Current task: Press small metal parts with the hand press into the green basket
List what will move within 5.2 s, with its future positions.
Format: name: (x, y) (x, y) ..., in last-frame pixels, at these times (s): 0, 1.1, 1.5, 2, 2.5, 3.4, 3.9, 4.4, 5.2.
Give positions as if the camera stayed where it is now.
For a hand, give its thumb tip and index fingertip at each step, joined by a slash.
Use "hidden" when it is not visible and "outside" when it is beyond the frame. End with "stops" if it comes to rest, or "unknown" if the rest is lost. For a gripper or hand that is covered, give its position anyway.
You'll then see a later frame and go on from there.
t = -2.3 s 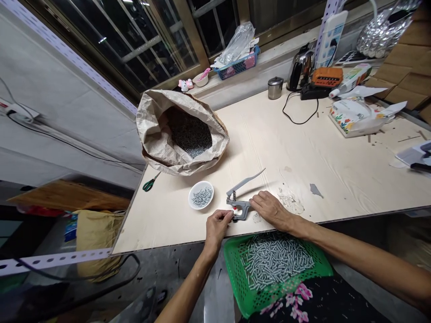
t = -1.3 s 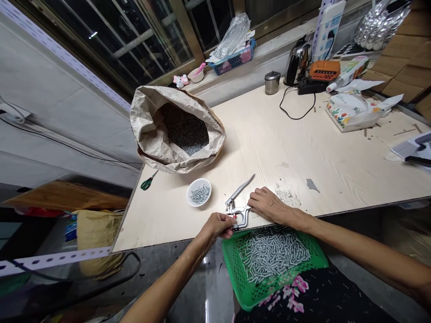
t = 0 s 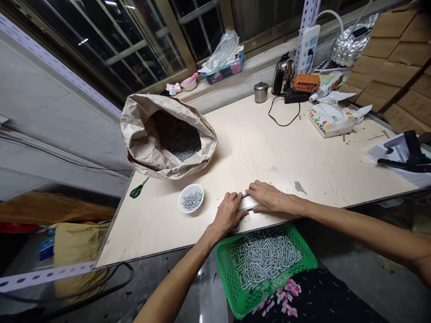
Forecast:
silver hand press pliers: (246, 206) (231, 211) (228, 210) (228, 211) stops
small metal part: hidden hidden hidden hidden hidden (216, 215) (221, 222) (222, 224) (223, 226)
left hand: (246, 209)/(245, 197) (227, 222)/(221, 231) (219, 221)/(215, 228) (193, 203)/(196, 203) (189, 199)/(189, 203) (220, 216)/(217, 219) (223, 221)/(221, 226) (226, 224)/(222, 231) (229, 227)/(220, 233)
right hand: (253, 208)/(249, 199) (243, 207)/(245, 209) (241, 207)/(243, 209) (242, 207)/(242, 209) (242, 207)/(242, 209) (242, 206)/(244, 210) stops

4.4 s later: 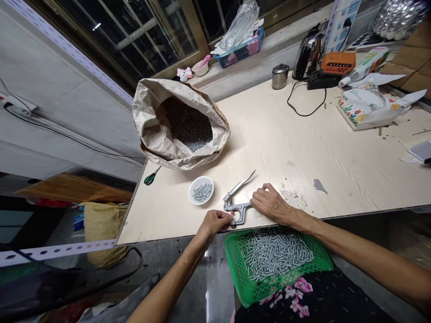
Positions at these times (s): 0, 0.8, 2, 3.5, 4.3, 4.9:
left hand: (237, 217)/(232, 223) (239, 220)/(230, 225) (239, 219)/(234, 224) (227, 209)/(223, 218) (213, 204)/(215, 203) (199, 186)/(202, 188)
right hand: (253, 200)/(256, 205) (253, 202)/(255, 205) (257, 210)/(247, 187) (256, 208)/(252, 199) (257, 194)/(256, 197) (255, 194)/(254, 196)

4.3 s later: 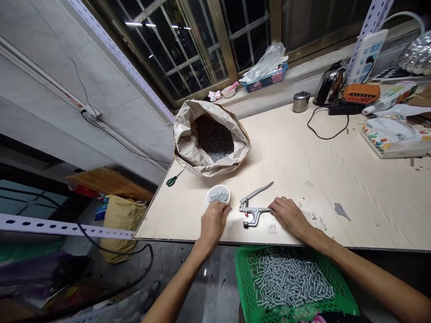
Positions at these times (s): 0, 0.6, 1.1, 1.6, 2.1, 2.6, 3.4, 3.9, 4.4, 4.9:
silver hand press pliers: (254, 209) (254, 209) (253, 207) (248, 203) (252, 208) (251, 211) (251, 219) (254, 219) (254, 218) (266, 215)
small metal part: hidden hidden (231, 201) (253, 211) (241, 212) (243, 216) (246, 229) stops
left hand: (229, 210)/(232, 210) (217, 193)/(219, 195) (233, 199)/(233, 201) (255, 211)/(255, 209) (242, 211)/(242, 212) (242, 215)/(243, 216) (252, 229)/(241, 238) (252, 230)/(242, 238) (251, 230)/(241, 239) (268, 222)/(268, 208)
right hand: (272, 209)/(271, 211) (271, 208)/(270, 211) (262, 211)/(259, 206) (256, 213)/(257, 218) (266, 211)/(266, 208) (266, 210)/(267, 215) (265, 214)/(266, 218) (270, 228)/(260, 197) (271, 223)/(266, 207) (273, 222)/(270, 211)

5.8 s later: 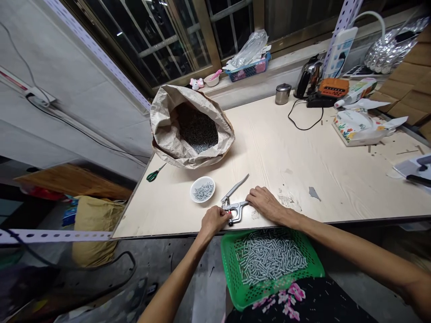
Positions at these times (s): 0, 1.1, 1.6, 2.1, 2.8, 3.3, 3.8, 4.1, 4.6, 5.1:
silver hand press pliers: (236, 205) (240, 200) (243, 197) (242, 197) (240, 200) (241, 201) (242, 203) (242, 203) (243, 204) (253, 198)
small metal part: hidden hidden hidden (235, 203) (235, 209) (237, 209) (237, 214) (237, 214) (238, 214) hidden
left hand: (230, 215)/(226, 223) (206, 191)/(207, 194) (211, 187)/(211, 188) (235, 201)/(235, 204) (236, 208)/(235, 215) (239, 210)/(233, 218) (241, 212)/(238, 217) (240, 213)/(238, 219) (240, 210)/(237, 213) (256, 199)/(254, 194)
right hand: (249, 201)/(248, 202) (253, 194)/(253, 195) (254, 192)/(254, 193) (255, 192)/(256, 195) (256, 193)/(256, 198) (255, 193)/(256, 197) (254, 201)/(253, 195) (257, 206)/(243, 181) (256, 203)/(253, 190) (258, 198)/(257, 195)

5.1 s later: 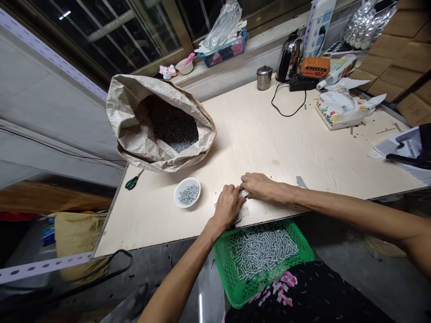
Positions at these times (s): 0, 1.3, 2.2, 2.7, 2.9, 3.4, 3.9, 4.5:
silver hand press pliers: (241, 196) (228, 206) (228, 206) (228, 205) (228, 207) stops
small metal part: hidden hidden hidden (198, 200) (214, 211) (222, 216) (223, 220) (224, 221)
left hand: (244, 197)/(242, 192) (221, 221)/(221, 220) (192, 188)/(192, 194) (199, 200)/(197, 201) (214, 211)/(213, 214) (221, 217)/(223, 221) (227, 220)/(218, 230) (229, 222)/(216, 230)
right hand: (246, 195)/(245, 192) (242, 201)/(245, 205) (242, 201)/(245, 205) (242, 201)/(245, 204) (244, 201)/(247, 207) (246, 202)/(248, 207) (244, 203)/(247, 207) (242, 203)/(245, 204)

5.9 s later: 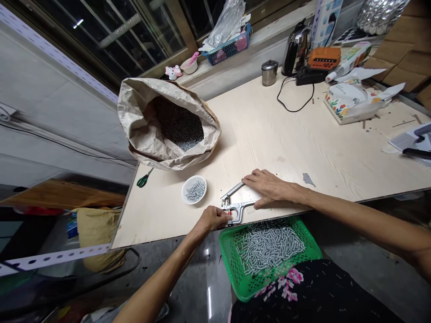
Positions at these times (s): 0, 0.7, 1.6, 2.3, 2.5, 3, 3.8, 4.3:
silver hand press pliers: (236, 205) (250, 198) (235, 206) (237, 194) (236, 195) (236, 195) (235, 197) (234, 197)
left hand: (236, 216)/(223, 225) (252, 206)/(250, 185) (223, 209)/(220, 216) (226, 223)/(227, 222) (204, 198)/(206, 199) (200, 190)/(202, 194) (224, 204)/(223, 205) (230, 206)/(229, 208)
right hand: (255, 207)/(244, 185) (259, 207)/(252, 190) (252, 209)/(250, 203) (251, 190)/(252, 192) stops

